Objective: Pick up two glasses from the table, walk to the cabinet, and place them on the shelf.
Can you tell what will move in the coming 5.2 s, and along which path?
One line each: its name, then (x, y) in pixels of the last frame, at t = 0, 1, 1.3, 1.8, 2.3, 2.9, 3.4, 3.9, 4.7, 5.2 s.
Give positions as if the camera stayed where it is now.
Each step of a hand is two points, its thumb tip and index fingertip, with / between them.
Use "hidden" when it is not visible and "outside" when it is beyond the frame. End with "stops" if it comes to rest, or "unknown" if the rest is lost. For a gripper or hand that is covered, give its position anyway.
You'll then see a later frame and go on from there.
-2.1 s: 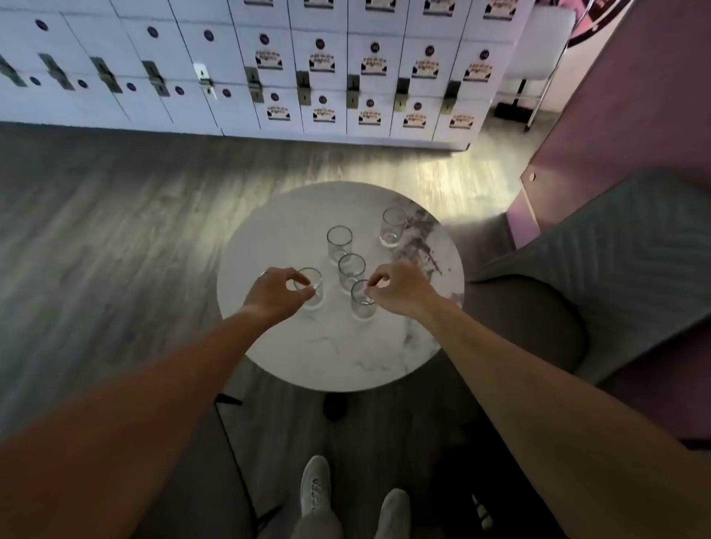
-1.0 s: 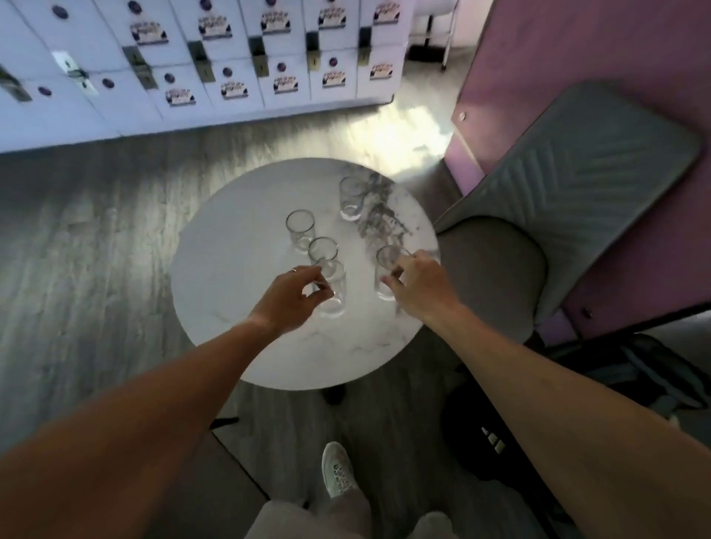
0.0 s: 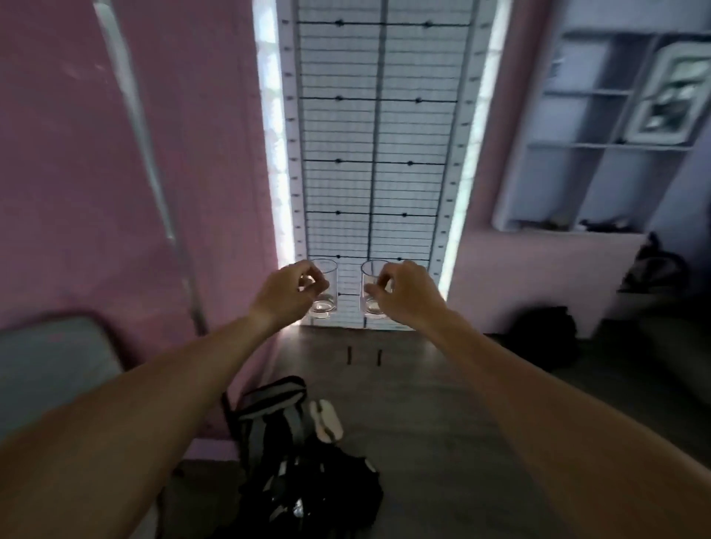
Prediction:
clear drinking glass: (322, 288) (563, 191) (591, 175) (593, 155) (581, 135) (568, 124) (552, 123) (540, 129) (532, 127) (529, 127)
clear drinking glass: (375, 288) (605, 198) (634, 175) (626, 157) (609, 133) (589, 123) (569, 124) (554, 128) (542, 127) (541, 126)
left hand: (335, 284)/(331, 285) (573, 186)/(569, 187) (595, 171)/(593, 171) (600, 147)/(598, 148) (585, 131)/(582, 132) (568, 121)/(569, 121) (551, 121)/(553, 120) (540, 127)/(538, 127) (534, 135)/(529, 135) (533, 135)/(529, 136)
right hand: (371, 285)/(385, 290) (600, 194)/(609, 199) (625, 173)/(633, 178) (619, 151)/(625, 154) (602, 132)/(609, 134) (582, 121)/(587, 123) (562, 123)/(566, 125) (549, 127)/(552, 128) (542, 131)/(542, 122) (544, 133)/(541, 125)

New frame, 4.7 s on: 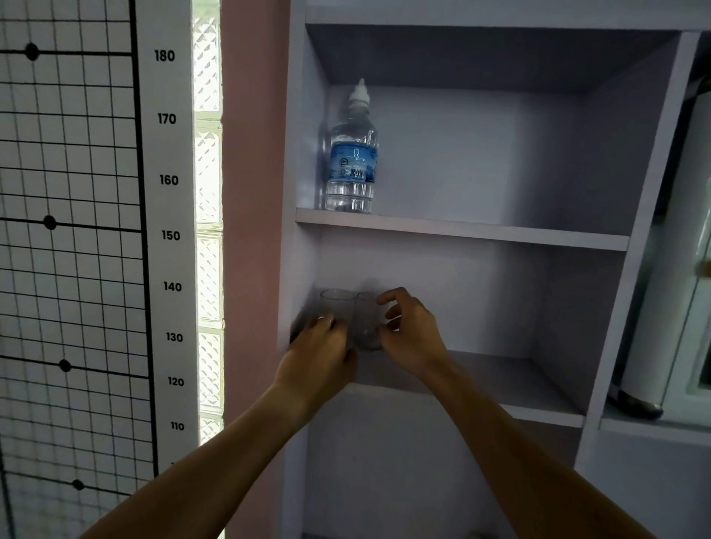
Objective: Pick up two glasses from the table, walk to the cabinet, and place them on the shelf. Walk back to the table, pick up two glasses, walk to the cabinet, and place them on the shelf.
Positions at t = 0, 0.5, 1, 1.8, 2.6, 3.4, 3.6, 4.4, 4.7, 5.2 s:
clear drinking glass: (337, 318) (330, 317) (324, 331) stops
left hand: (344, 343)/(344, 337) (345, 344)/(347, 339) (280, 386)/(266, 391) unknown
right hand: (381, 330)/(379, 303) (384, 336)/(378, 313) (336, 384)/(324, 369) unknown

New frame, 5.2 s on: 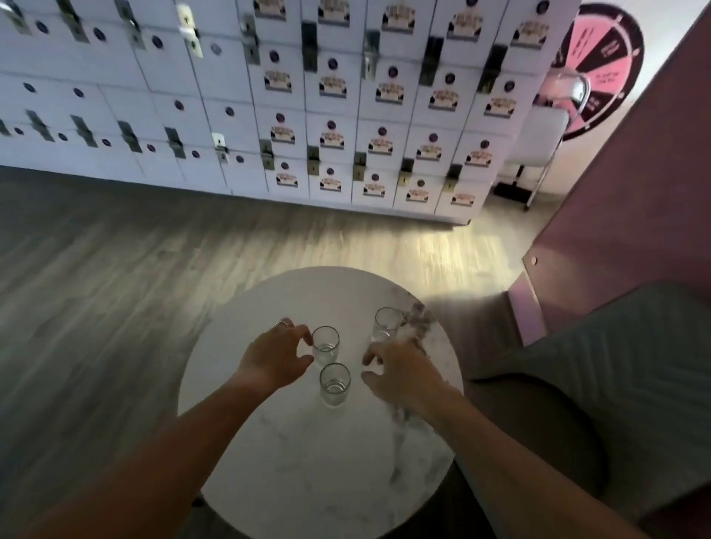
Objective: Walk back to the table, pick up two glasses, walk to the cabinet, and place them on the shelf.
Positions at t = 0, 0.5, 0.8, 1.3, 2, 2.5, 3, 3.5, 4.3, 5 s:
clear drinking glass: (325, 345) (326, 342) (328, 326) (469, 264) hidden hidden hidden hidden hidden hidden
clear drinking glass: (334, 383) (334, 383) (353, 364) (524, 310) hidden hidden hidden hidden hidden hidden
left hand: (314, 356)/(312, 341) (322, 356)/(321, 352) (328, 335)/(322, 332) (494, 280)/(481, 268) unknown
right hand: (361, 371)/(361, 362) (328, 390)/(330, 389) (344, 368)/(356, 371) (526, 321)/(555, 338) unknown

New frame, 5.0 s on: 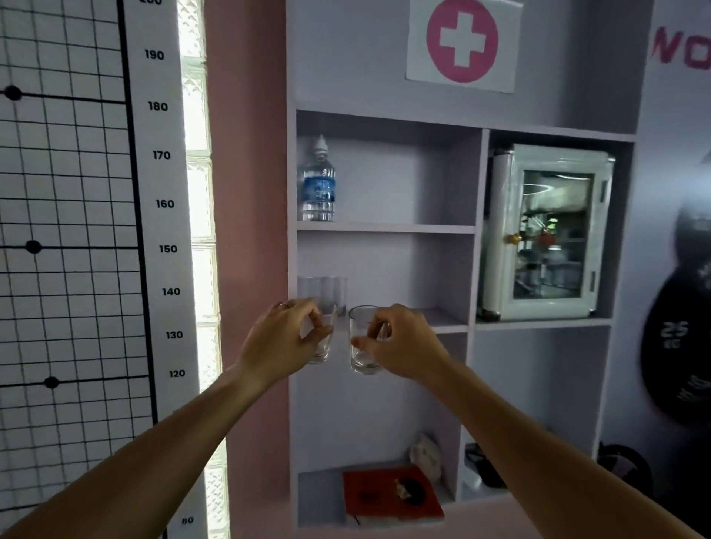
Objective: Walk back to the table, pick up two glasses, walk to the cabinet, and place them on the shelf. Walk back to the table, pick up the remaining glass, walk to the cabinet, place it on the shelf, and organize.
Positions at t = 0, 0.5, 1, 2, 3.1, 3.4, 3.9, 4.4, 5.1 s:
clear drinking glass: (318, 332) (331, 302) (324, 303) (319, 302) hidden hidden hidden hidden hidden
clear drinking glass: (367, 339) (362, 303) (352, 302) (342, 301) hidden hidden hidden hidden hidden
left hand: (331, 326)/(318, 327) (337, 298)/(328, 301) (335, 299)/(324, 296) (315, 311)/(318, 300) unknown
right hand: (351, 341)/(372, 342) (351, 304)/(364, 305) (346, 303)/(355, 301) (340, 303)/(350, 283) unknown

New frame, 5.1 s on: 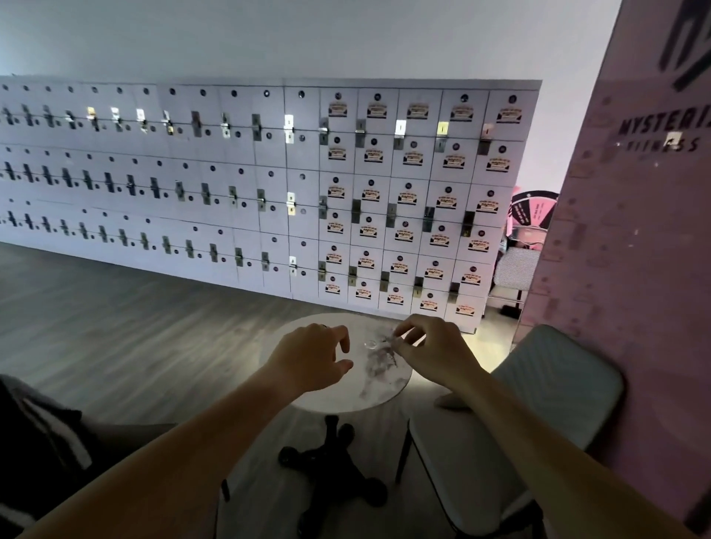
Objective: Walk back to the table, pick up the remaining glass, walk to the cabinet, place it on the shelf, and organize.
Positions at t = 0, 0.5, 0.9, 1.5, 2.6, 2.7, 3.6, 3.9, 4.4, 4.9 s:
clear drinking glass: (372, 351) (372, 351) (372, 351) (376, 355) (423, 331) (449, 325) outside hidden hidden hidden
left hand: (354, 357)/(347, 344) (364, 284)/(359, 278) (364, 281)/(361, 277) (359, 313)/(358, 311) (402, 298)/(404, 290) (418, 291)/(421, 282) (582, 500)/(665, 467) unknown
right hand: (389, 339)/(393, 334) (391, 274)/(393, 271) (384, 275)/(385, 272) (369, 307)/(371, 307) (406, 287)/(410, 287) (422, 279)/(427, 279) (614, 465)/(632, 476) unknown

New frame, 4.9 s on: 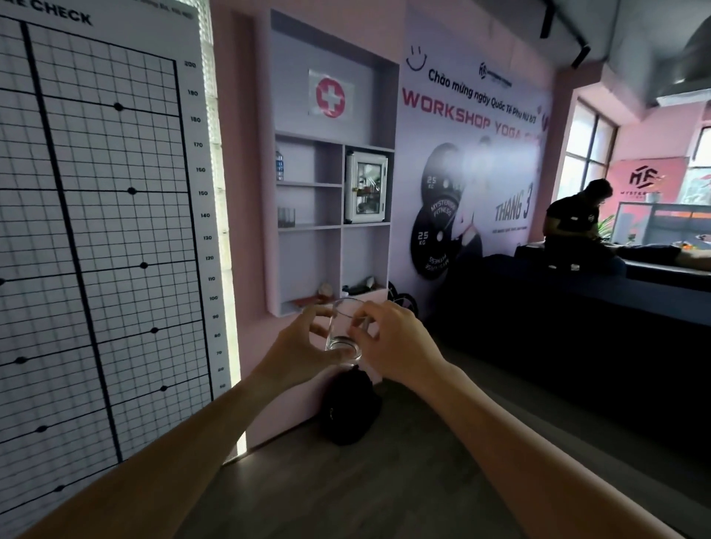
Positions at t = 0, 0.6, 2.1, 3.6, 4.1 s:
clear drinking glass: (345, 331) (382, 269) (340, 222) (306, 217) (303, 217)
left hand: (360, 355)/(338, 314) (390, 281)/(375, 262) (348, 226)/(334, 219) (308, 219)/(302, 218) (303, 218)/(298, 216)
right hand: (350, 329)/(352, 325) (384, 264)/(385, 264) (341, 222)/(340, 221) (305, 213)/(305, 212) (303, 214)/(302, 208)

